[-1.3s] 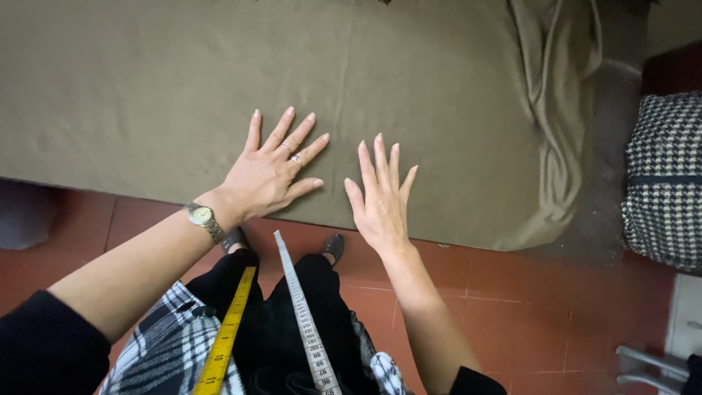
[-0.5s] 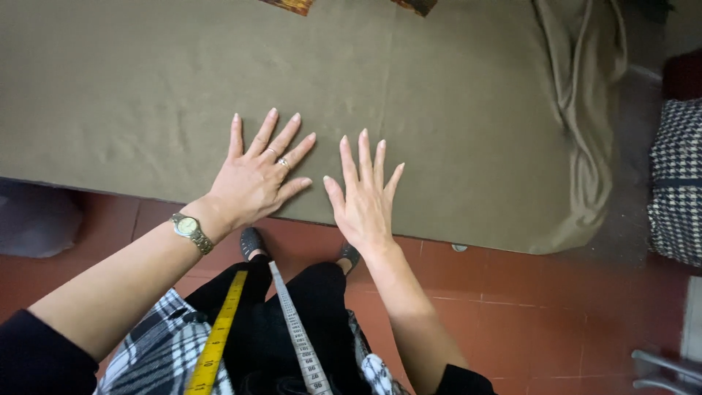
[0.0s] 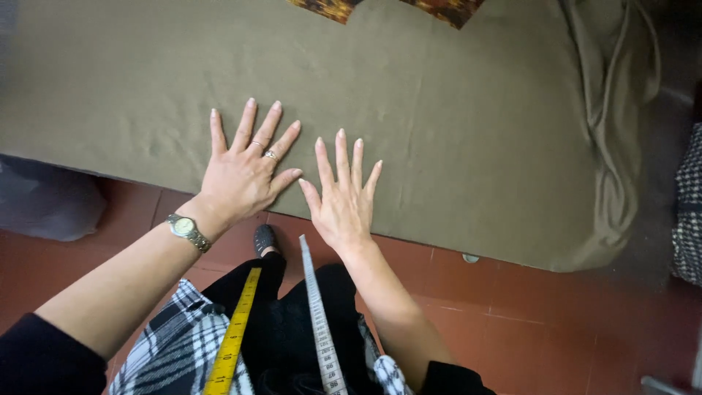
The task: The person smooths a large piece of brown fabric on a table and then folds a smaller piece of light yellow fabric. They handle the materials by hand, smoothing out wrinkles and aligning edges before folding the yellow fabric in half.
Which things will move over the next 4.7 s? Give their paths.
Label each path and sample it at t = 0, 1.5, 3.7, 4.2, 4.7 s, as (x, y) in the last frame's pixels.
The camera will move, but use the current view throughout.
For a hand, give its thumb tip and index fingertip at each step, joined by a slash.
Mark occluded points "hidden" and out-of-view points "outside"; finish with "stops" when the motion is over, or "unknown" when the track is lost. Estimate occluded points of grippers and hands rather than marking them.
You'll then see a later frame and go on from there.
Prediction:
left hand: (301, 174)/(300, 126) (256, 154)/(233, 103) unknown
right hand: (302, 182)/(318, 142) (309, 179)/(326, 139) (497, 155)/(520, 141) (516, 167)/(539, 151) (535, 118)/(530, 112)

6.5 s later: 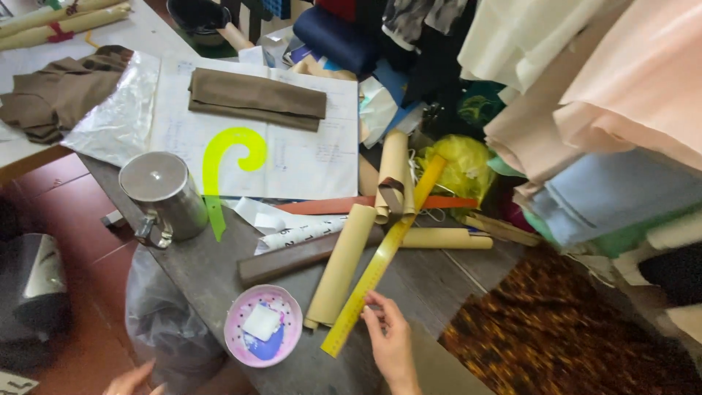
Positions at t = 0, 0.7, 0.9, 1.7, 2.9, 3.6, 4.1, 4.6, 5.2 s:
light yellow pattern sheet: (341, 264) (336, 256) (344, 260) (406, 313) (404, 307) (406, 317) (403, 318) (400, 323) (406, 341)
left hand: (179, 375)/(158, 345) (283, 352)/(294, 276) (287, 293)/(295, 250) (370, 277)/(369, 261) (350, 248)/(349, 241) (352, 254)/(352, 246) (348, 250)/(352, 235) (348, 257)/(350, 239) (350, 264)/(354, 250)
right hand: (367, 310)/(366, 293) (323, 275)/(353, 257) (336, 279)/(351, 266) (459, 374)/(465, 350) outside outside outside outside outside

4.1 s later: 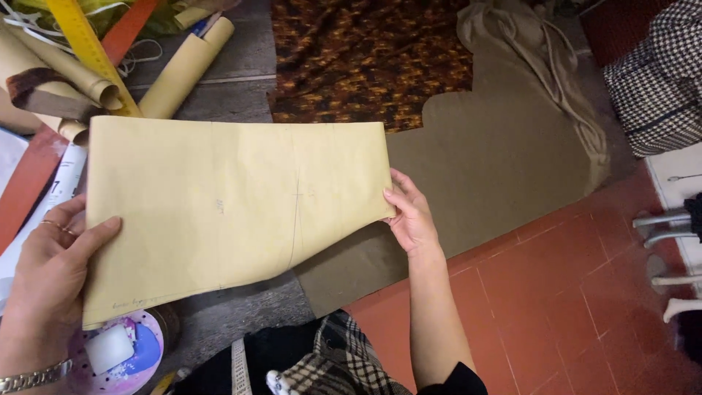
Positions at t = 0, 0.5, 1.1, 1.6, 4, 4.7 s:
light yellow pattern sheet: (236, 206) (239, 213) (260, 218) (264, 213) (367, 204) (396, 206)
left hand: (113, 220)/(98, 199) (121, 227)/(100, 207) (132, 230)/(121, 209) (129, 223)/(125, 210) (272, 254)/(276, 222) (351, 260)/(320, 245)
right hand: (384, 192)/(386, 172) (395, 203)/(401, 177) (415, 202)/(415, 182) (415, 198)/(415, 182) (521, 151)/(522, 147) (494, 182)/(492, 171)

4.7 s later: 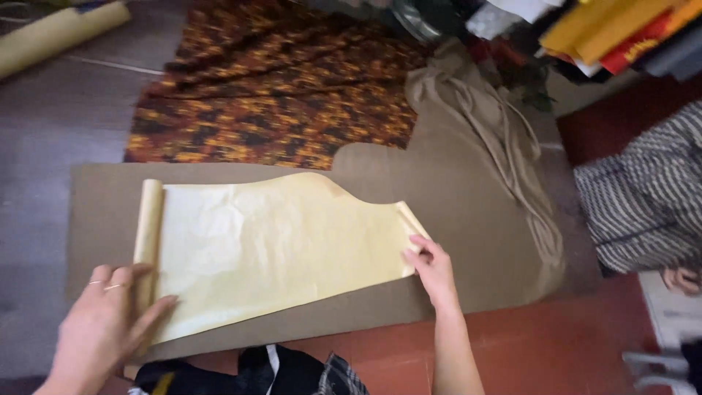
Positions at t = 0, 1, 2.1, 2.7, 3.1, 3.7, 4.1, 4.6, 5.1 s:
light yellow pattern sheet: (269, 250) (288, 256) (293, 271) (294, 272) (281, 270) (259, 266) (283, 271) (300, 271) (296, 272)
left hand: (174, 302)/(145, 272) (126, 296)/(147, 283) (136, 328)/(137, 322) (129, 335)/(136, 325) (123, 340)/(147, 303) (137, 339)/(149, 295) (117, 345)/(141, 277) (114, 323)/(141, 288) (176, 325)/(173, 313)

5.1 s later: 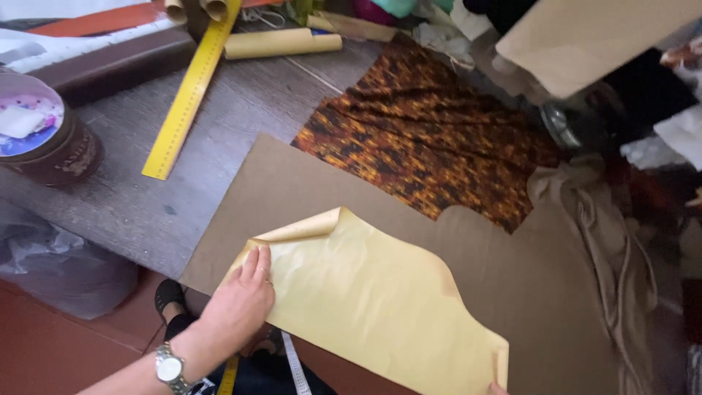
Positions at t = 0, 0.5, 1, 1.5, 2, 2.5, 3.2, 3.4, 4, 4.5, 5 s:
light yellow pattern sheet: (371, 302) (355, 293) (335, 270) (310, 255) (299, 257) (301, 251) (300, 247) (300, 248) (307, 253) (302, 254) (299, 262)
left hand: (258, 295)/(258, 283) (297, 311)/(298, 256) (299, 303)/(295, 251) (256, 298)/(271, 269) (267, 161)/(253, 150) (266, 156)/(244, 140) (277, 176)/(275, 173) (277, 175)/(275, 172) (244, 174)/(243, 158) (254, 321)/(264, 294) (249, 341)/(257, 304)

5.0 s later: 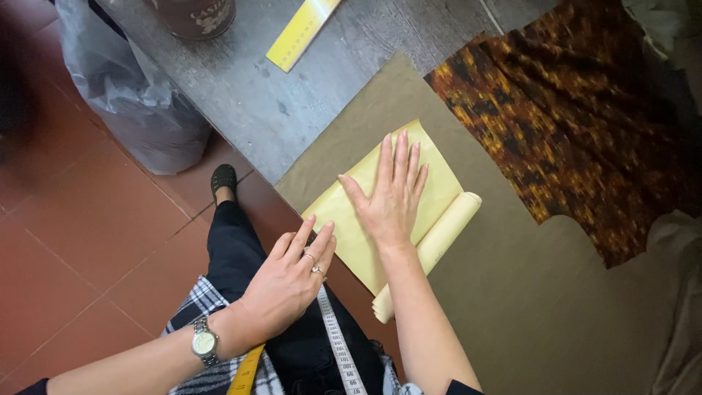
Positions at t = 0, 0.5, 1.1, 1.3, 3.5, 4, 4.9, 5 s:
light yellow pattern sheet: (389, 214) (389, 216) (390, 208) (392, 207) (408, 252) (406, 256) (416, 265) (415, 264)
left hand: (316, 270)/(334, 238) (330, 252)/(331, 236) (335, 240)/(358, 206) (344, 254)/(361, 206) (316, 190)/(335, 189) (319, 247)/(345, 197) (332, 252)/(358, 203) (332, 252)/(357, 203)
right hand: (342, 177)/(389, 136) (341, 175)/(389, 136) (347, 174)/(392, 134) (360, 170)/(394, 136) (517, 394)/outside outside outside outside

